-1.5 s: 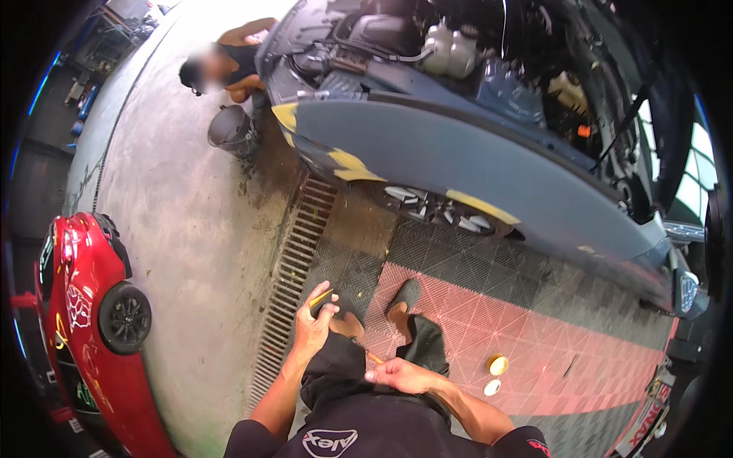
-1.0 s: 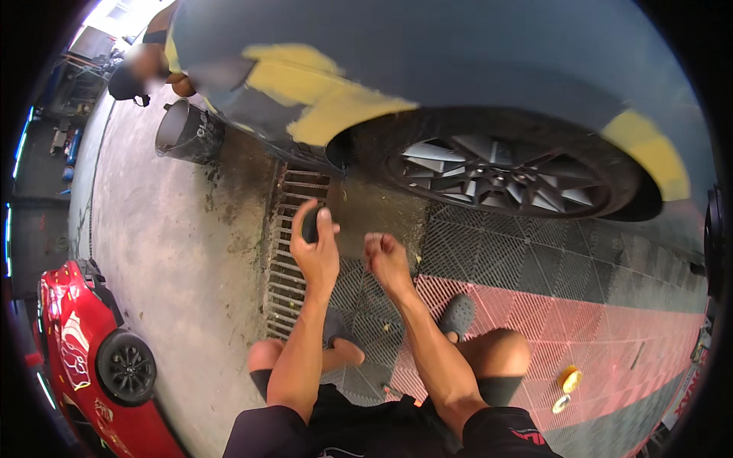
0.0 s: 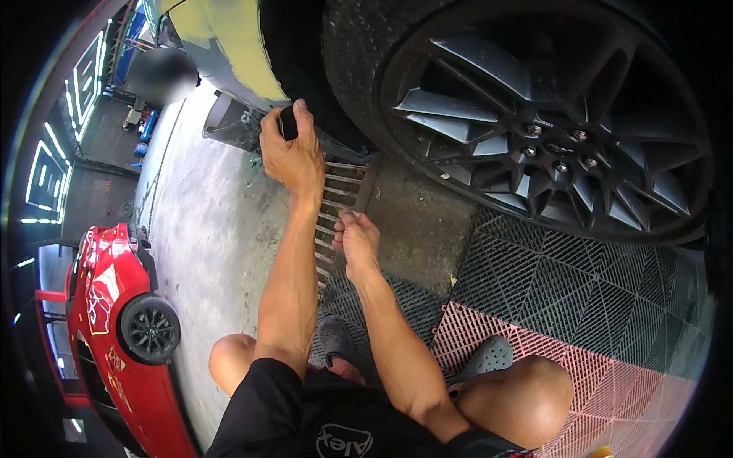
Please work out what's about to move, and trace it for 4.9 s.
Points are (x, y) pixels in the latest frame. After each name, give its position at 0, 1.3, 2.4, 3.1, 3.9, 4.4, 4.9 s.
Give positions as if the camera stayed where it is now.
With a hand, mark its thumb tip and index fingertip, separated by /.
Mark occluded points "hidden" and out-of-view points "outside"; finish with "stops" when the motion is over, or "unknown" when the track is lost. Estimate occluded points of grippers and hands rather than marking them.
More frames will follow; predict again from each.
dark grey flat putty spreader: (289, 123) (255, 83) (248, 82) (247, 74) (267, 108) (269, 111) (234, 37)
left hand: (300, 103)/(283, 112) (278, 52)/(246, 69) (273, 53)/(243, 67) (275, 47)/(240, 63) (288, 87)/(267, 94) (287, 90)/(268, 99) (277, 9)/(228, 25)
right hand: (343, 209)/(339, 215) (341, 206)/(337, 212) (347, 201)/(343, 207) (352, 196)/(348, 201) (350, 202)/(347, 206) stops

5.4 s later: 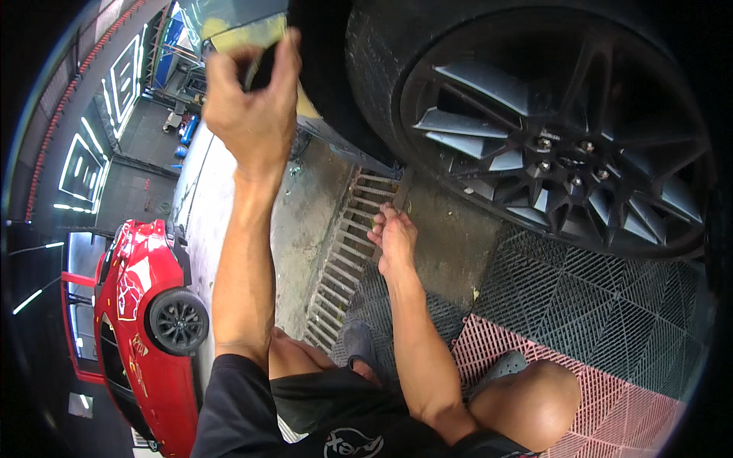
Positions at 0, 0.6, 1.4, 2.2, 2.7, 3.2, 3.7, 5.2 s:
dark grey flat putty spreader: (262, 68) (281, 109) (287, 118) (287, 121) (302, 133) (280, 93) hidden (352, 237)
left hand: (293, 42)/(259, 48) (303, 91)/(278, 99) (308, 100)/(288, 103) (313, 101)/(301, 107) (322, 115)/(310, 120) (305, 79)/(282, 82) (341, 131)/(337, 117) (347, 218)/(358, 210)
right hand: (384, 203)/(382, 210) (382, 205)/(379, 211) (377, 210)/(374, 216) (387, 216)/(385, 218) (392, 210)/(390, 213) (382, 208)/(380, 212) (386, 199)/(379, 198) (375, 138)/(390, 172)

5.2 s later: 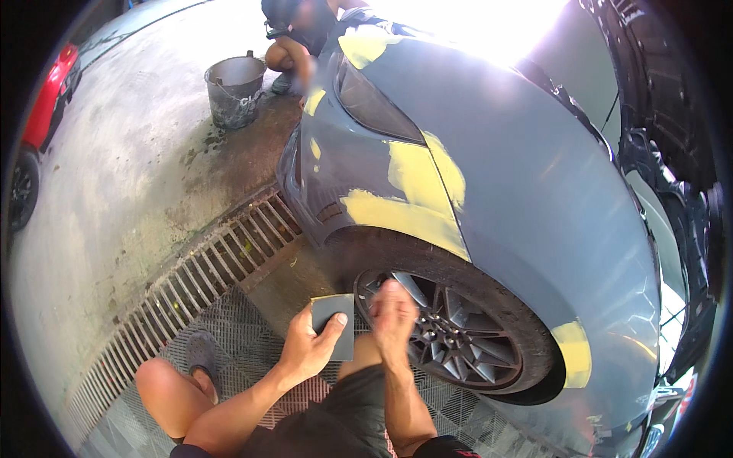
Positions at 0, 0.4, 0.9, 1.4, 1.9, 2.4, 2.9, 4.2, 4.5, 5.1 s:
dark grey flat putty spreader: (333, 325) (383, 241) (408, 195) (409, 189) (409, 185) (410, 185) (412, 195) (408, 183) (406, 182) (399, 174)
left hand: (342, 315)/(341, 307) (387, 213)/(387, 208) (416, 169)/(414, 164) (411, 164)/(412, 166) (416, 164)/(413, 165) (411, 164)/(407, 164) (417, 169)/(408, 166) (415, 160)/(411, 159) (415, 154)/(409, 152) (411, 147)/(402, 148)
right hand: (389, 284)/(378, 303) (532, 322)/(522, 329) (520, 313)/(516, 329) (519, 314)/(515, 326) (520, 314)/(516, 326) (520, 314)/(517, 328) stops

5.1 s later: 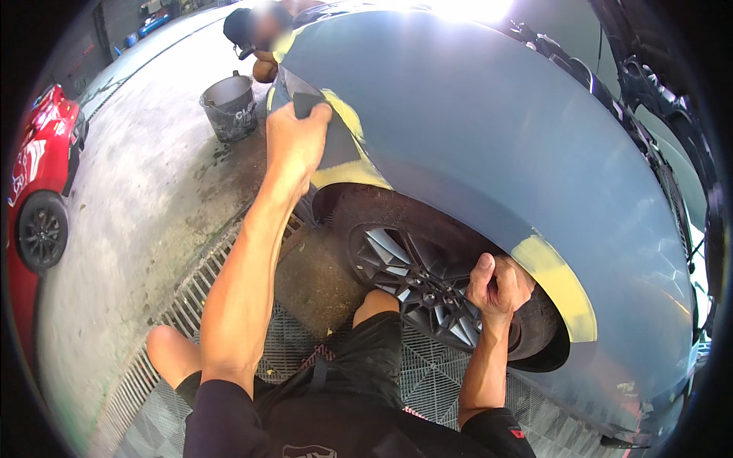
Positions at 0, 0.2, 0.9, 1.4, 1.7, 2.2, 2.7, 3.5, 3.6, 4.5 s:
dark grey flat putty spreader: (328, 132) (327, 133) (318, 129) (320, 143) (330, 144) (342, 163) (365, 189) (344, 292) (343, 293) hidden
left hand: (326, 107)/(328, 110) (331, 108)/(331, 112) (324, 103)/(322, 105) (322, 116)/(323, 116) (334, 118)/(332, 119) (346, 131)/(344, 130) (363, 154)/(359, 159) (340, 299)/(342, 280) (341, 303)/(344, 285) (336, 299)/(344, 298)
right hand: (489, 249)/(491, 273) (490, 249)/(491, 272) (488, 251)/(489, 268) (489, 251)/(488, 269) (488, 250)/(489, 269) (490, 249)/(490, 267) (492, 248)/(492, 264) (513, 251)/(513, 254) (518, 252)/(518, 251) (347, 168)/(375, 117)

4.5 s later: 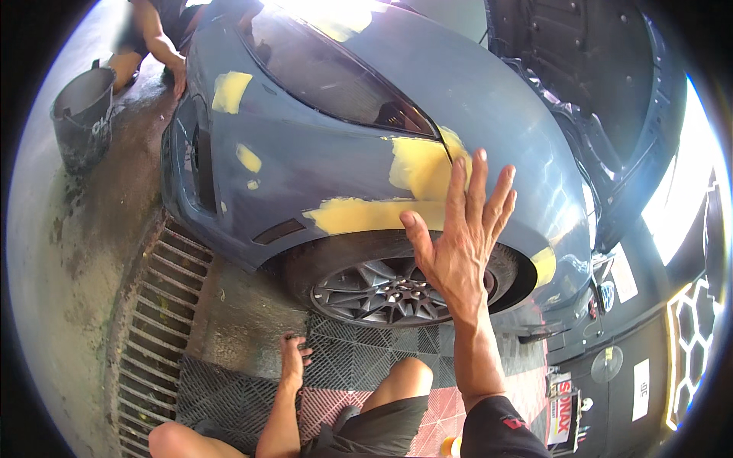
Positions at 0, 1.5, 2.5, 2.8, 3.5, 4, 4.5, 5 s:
dark grey flat putty spreader: hidden (326, 205) (362, 161) (375, 160) (398, 162) (394, 155) stops
left hand: (297, 338)/(294, 332) (310, 207)/(358, 168) (350, 168)/(386, 139) (362, 165)/(399, 139) (379, 159)/(418, 141) stops
right hand: (407, 213)/(456, 162) (364, 282)/(366, 281) (366, 303)/(374, 300) (369, 304)/(375, 300) (368, 305)/(375, 300) (364, 305)/(370, 299) stops

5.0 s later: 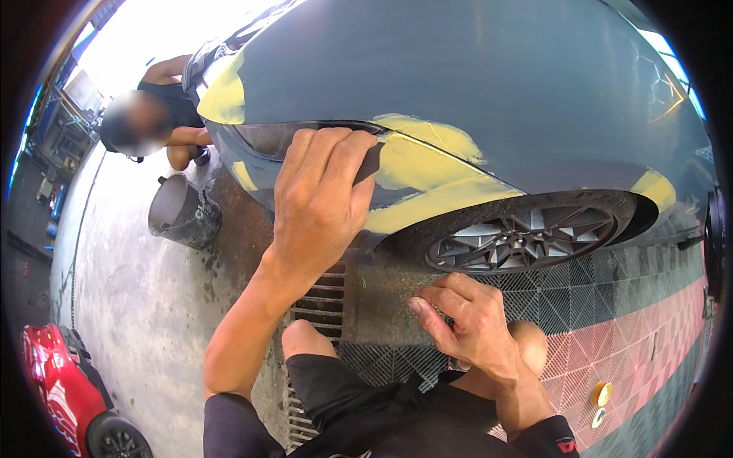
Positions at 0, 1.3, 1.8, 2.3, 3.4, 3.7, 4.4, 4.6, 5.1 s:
dark grey flat putty spreader: (366, 164) (349, 188) (361, 180) (327, 183) (412, 359) (339, 268) (337, 193) (345, 189) (378, 172)
left hand: (359, 169)/(372, 137) (339, 197)/(342, 157) (349, 189)/(363, 149) (326, 196)/(329, 163) (390, 345)/(401, 334) (347, 267)/(338, 224) (320, 204)/(329, 156) (316, 202)/(335, 154) (336, 184)/(359, 139)
right hand: (415, 304)/(423, 298) (408, 309)/(416, 301) (408, 314)/(417, 306) (406, 315)/(414, 308) (412, 277)/(409, 302) (417, 274)/(409, 289) (410, 283)/(415, 289) (409, 286)/(415, 290) (410, 293)/(413, 291)

